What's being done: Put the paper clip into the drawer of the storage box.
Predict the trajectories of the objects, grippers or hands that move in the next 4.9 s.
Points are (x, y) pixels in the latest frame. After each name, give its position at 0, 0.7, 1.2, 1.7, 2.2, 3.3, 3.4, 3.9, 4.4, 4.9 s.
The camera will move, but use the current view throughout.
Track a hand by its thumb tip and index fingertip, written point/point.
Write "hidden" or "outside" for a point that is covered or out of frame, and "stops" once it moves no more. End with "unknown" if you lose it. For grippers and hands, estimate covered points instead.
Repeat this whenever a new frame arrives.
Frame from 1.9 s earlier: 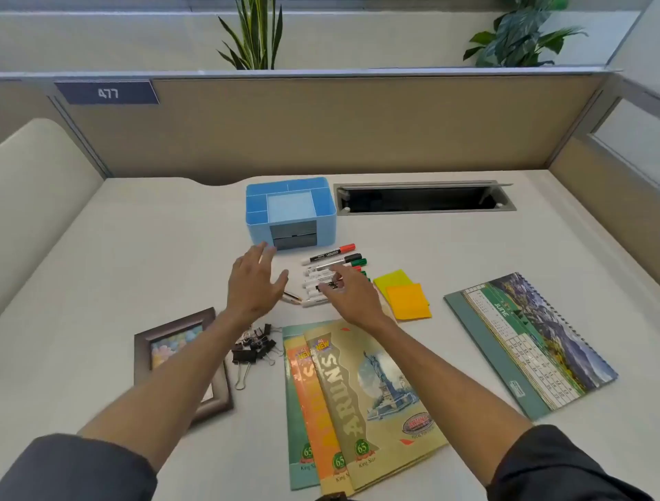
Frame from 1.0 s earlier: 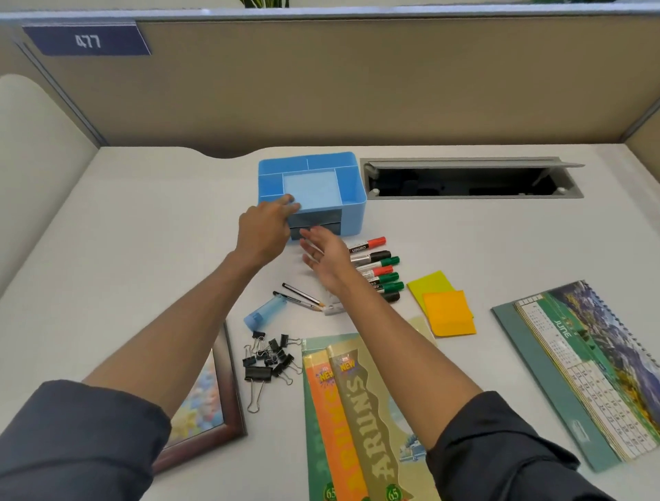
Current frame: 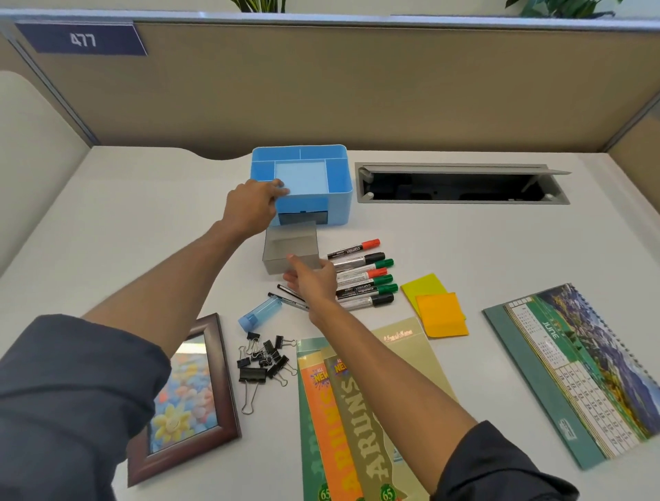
small black binder clip: (253, 337) (253, 337) (253, 336) (253, 336) (243, 308) (284, 260) stops
small black binder clip: (279, 342) (279, 342) (279, 342) (281, 337) (288, 289) (295, 262) stops
small black binder clip: hidden hidden hidden hidden (266, 351) (266, 351) (266, 351) (267, 349) (267, 345) (258, 320)
small black binder clip: (269, 346) (269, 346) (269, 346) (269, 346) (269, 346) (269, 346) (269, 346) (275, 342) (278, 342) (286, 310)
left hand: (273, 193)/(284, 186) (241, 254)/(239, 232) (256, 342)/(258, 333) (251, 340)/(252, 335) (256, 306)/(254, 302) (262, 280)/(265, 283) (263, 295)/(264, 301) (262, 344)/(270, 334) (265, 349)/(266, 336) (261, 327)/(261, 320)
right hand: (289, 254)/(310, 258) (295, 283)/(312, 263) (282, 340)/(274, 325) (281, 339)/(279, 330) (287, 298)/(287, 285) (285, 290)/(283, 283) (282, 305)/(282, 297) (275, 331)/(272, 318) (280, 338)/(279, 325) (283, 308)/(285, 296)

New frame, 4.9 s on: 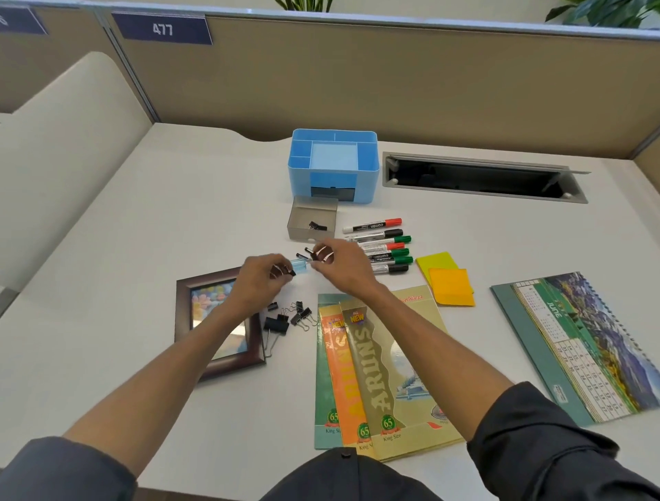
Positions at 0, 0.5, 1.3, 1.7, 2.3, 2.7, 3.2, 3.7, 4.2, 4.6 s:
small black binder clip: (288, 272) (301, 211) (311, 211) stops
small black binder clip: (316, 255) (327, 209) hidden hidden hidden hidden hidden hidden hidden hidden
small black binder clip: (272, 307) (272, 307) (272, 307) (272, 306) (272, 306) (271, 302) (283, 252) (300, 215) stops
small black binder clip: (299, 307) (299, 307) (299, 307) (299, 307) (302, 303) (302, 302) (305, 288) (328, 214) (323, 212) (323, 212)
left hand: (290, 277)/(290, 271) (296, 211)/(298, 206) (283, 263)/(284, 264) (276, 304)/(280, 290) (270, 305)/(275, 295) (274, 307)/(276, 304) (287, 258)/(287, 254) (296, 212)/(299, 209) (295, 221)/(297, 219) (291, 270)/(291, 267)
right hand: (310, 263)/(313, 254) (318, 214)/(328, 210) (305, 277)/(307, 267) (305, 319)/(291, 296) (305, 311)/(296, 297) (303, 311)/(294, 300) (302, 298)/(301, 289) (316, 218)/(325, 216) (320, 227)/(320, 227) (306, 285)/(304, 271)

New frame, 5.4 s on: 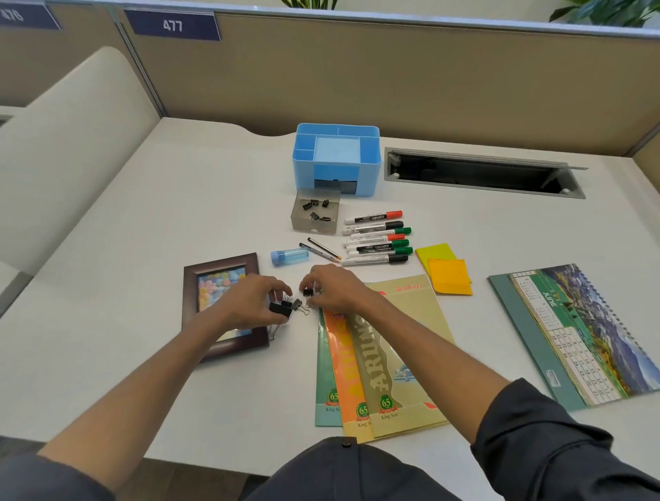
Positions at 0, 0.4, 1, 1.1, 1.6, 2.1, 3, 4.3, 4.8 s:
large black binder clip: (279, 309) (279, 307) (278, 309) (277, 309) (285, 250) (307, 197) (307, 207) stops
small black binder clip: (308, 292) (309, 292) (316, 264) (317, 260) (329, 219) (325, 202) hidden hidden hidden
small black binder clip: (287, 304) (287, 304) (287, 304) (287, 304) (287, 304) (287, 304) (287, 304) (303, 241) (309, 204)
small black binder clip: (297, 304) (297, 304) (297, 304) (297, 304) (297, 304) (297, 304) (297, 304) (319, 237) (324, 204)
left hand: (288, 318)/(289, 297) (285, 315)/(289, 289) (279, 318)/(291, 288) (277, 314)/(289, 289) (283, 261)/(288, 236) (306, 201)/(296, 193) (291, 280)/(292, 275) (298, 239)/(298, 237) (306, 200)/(302, 190)
right hand: (307, 300)/(298, 290) (308, 300)/(305, 290) (314, 272)/(314, 263) (315, 267)/(315, 259) (327, 225)/(327, 220) (331, 195)/(329, 189) (310, 277)/(309, 271) (315, 241)/(317, 235) (319, 197)/(327, 190)

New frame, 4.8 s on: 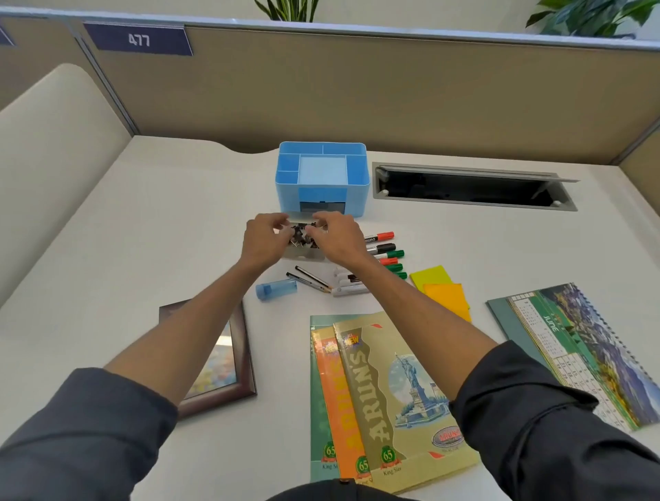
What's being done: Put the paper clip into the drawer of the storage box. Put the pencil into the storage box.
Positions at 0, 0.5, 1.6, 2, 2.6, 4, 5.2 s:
blue storage box: (322, 178) (322, 178) (322, 178) (322, 172) (323, 182) (324, 206) (324, 206)
grey translucent drawer: (301, 238) (303, 234) (324, 204) (324, 198) (324, 200) (321, 230) (321, 230)
large black binder clip: (293, 235) (293, 234) (313, 204) (312, 198) hidden hidden hidden
short striped pencil: (312, 277) (312, 277) (312, 277) (312, 277) (312, 277) (321, 282) (326, 276)
left hand: (291, 229)/(287, 216) (287, 247)/(288, 248) (311, 218)/(307, 222) (312, 211)/(295, 169) (302, 200)/(297, 180) (310, 287)/(312, 279) (315, 280)/(318, 279)
right hand: (306, 225)/(313, 216) (316, 245)/(321, 245) (341, 216)/(347, 202) (334, 213)/(355, 169) (343, 196)/(355, 188) (325, 275)/(326, 272) (330, 271)/(330, 271)

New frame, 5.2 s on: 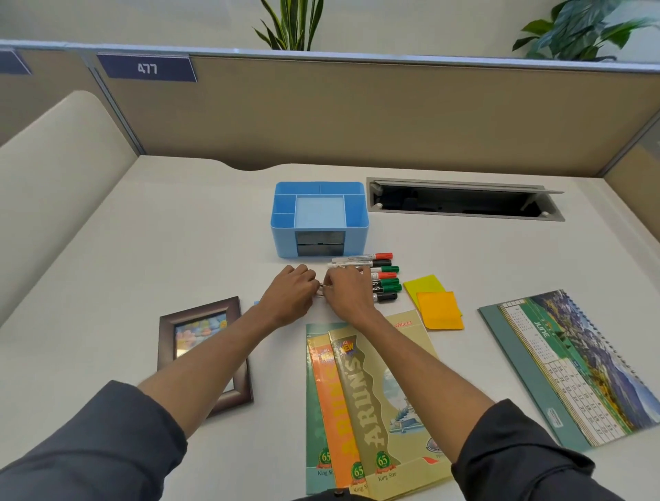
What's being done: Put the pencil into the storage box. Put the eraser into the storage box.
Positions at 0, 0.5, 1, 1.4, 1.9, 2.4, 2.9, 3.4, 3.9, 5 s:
short striped pencil: hidden (282, 246) (276, 210) (279, 223) stops
short striped pencil: (322, 285) (312, 249) (298, 208) hidden hidden hidden hidden hidden hidden hidden
light blue tube eraser: (277, 316) (277, 316) (277, 316) (277, 316) (277, 316) (280, 317) (285, 302) (294, 276) (305, 232) (288, 204)
left hand: (311, 290)/(314, 289) (295, 250)/(291, 248) (275, 204)/(270, 203) (281, 211)/(270, 204) (287, 279)/(280, 276) (282, 335)/(275, 311) (279, 320)/(276, 301) (295, 279)/(284, 266) (281, 243)/(268, 225) (266, 255)/(258, 239)
right hand: (325, 280)/(326, 281) (320, 241)/(320, 242) (308, 198)/(307, 196) (300, 207)/(299, 198) (305, 244)/(304, 235) (311, 272)/(310, 264) (302, 304)/(296, 286) (285, 282)/(293, 262) (289, 241)/(303, 222) (285, 195)/(300, 183)

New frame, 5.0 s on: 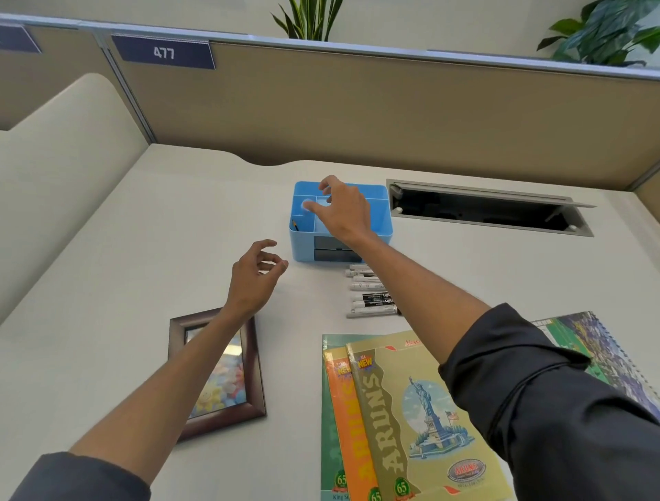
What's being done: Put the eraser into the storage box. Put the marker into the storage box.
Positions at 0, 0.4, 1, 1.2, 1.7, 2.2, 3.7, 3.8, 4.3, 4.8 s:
black-capped white marker: (375, 311) (375, 311) (375, 311) (375, 311) (391, 316) (383, 305) (290, 183) (295, 184) (342, 193) (342, 193)
green-capped white marker: (373, 303) (373, 303) (373, 303) (373, 303) (394, 304) (389, 290) (339, 183) stops
left hand: (284, 260)/(276, 243) (289, 266)/(282, 251) (341, 302)/(339, 296) (365, 313)/(362, 305) (382, 319)/(378, 316) (367, 311)/(364, 305) (307, 185)/(300, 191) (309, 188)/(300, 184) (310, 198)/(304, 191) (368, 258)/(366, 257)
right hand: (307, 197)/(323, 185) (325, 209)/(331, 204) (374, 264)/(376, 262) (389, 282)/(386, 281) (404, 299)/(399, 298) (391, 287)/(390, 283) (335, 186)/(338, 171) (337, 190)/(337, 168) (359, 203)/(355, 197) (385, 249)/(383, 249)

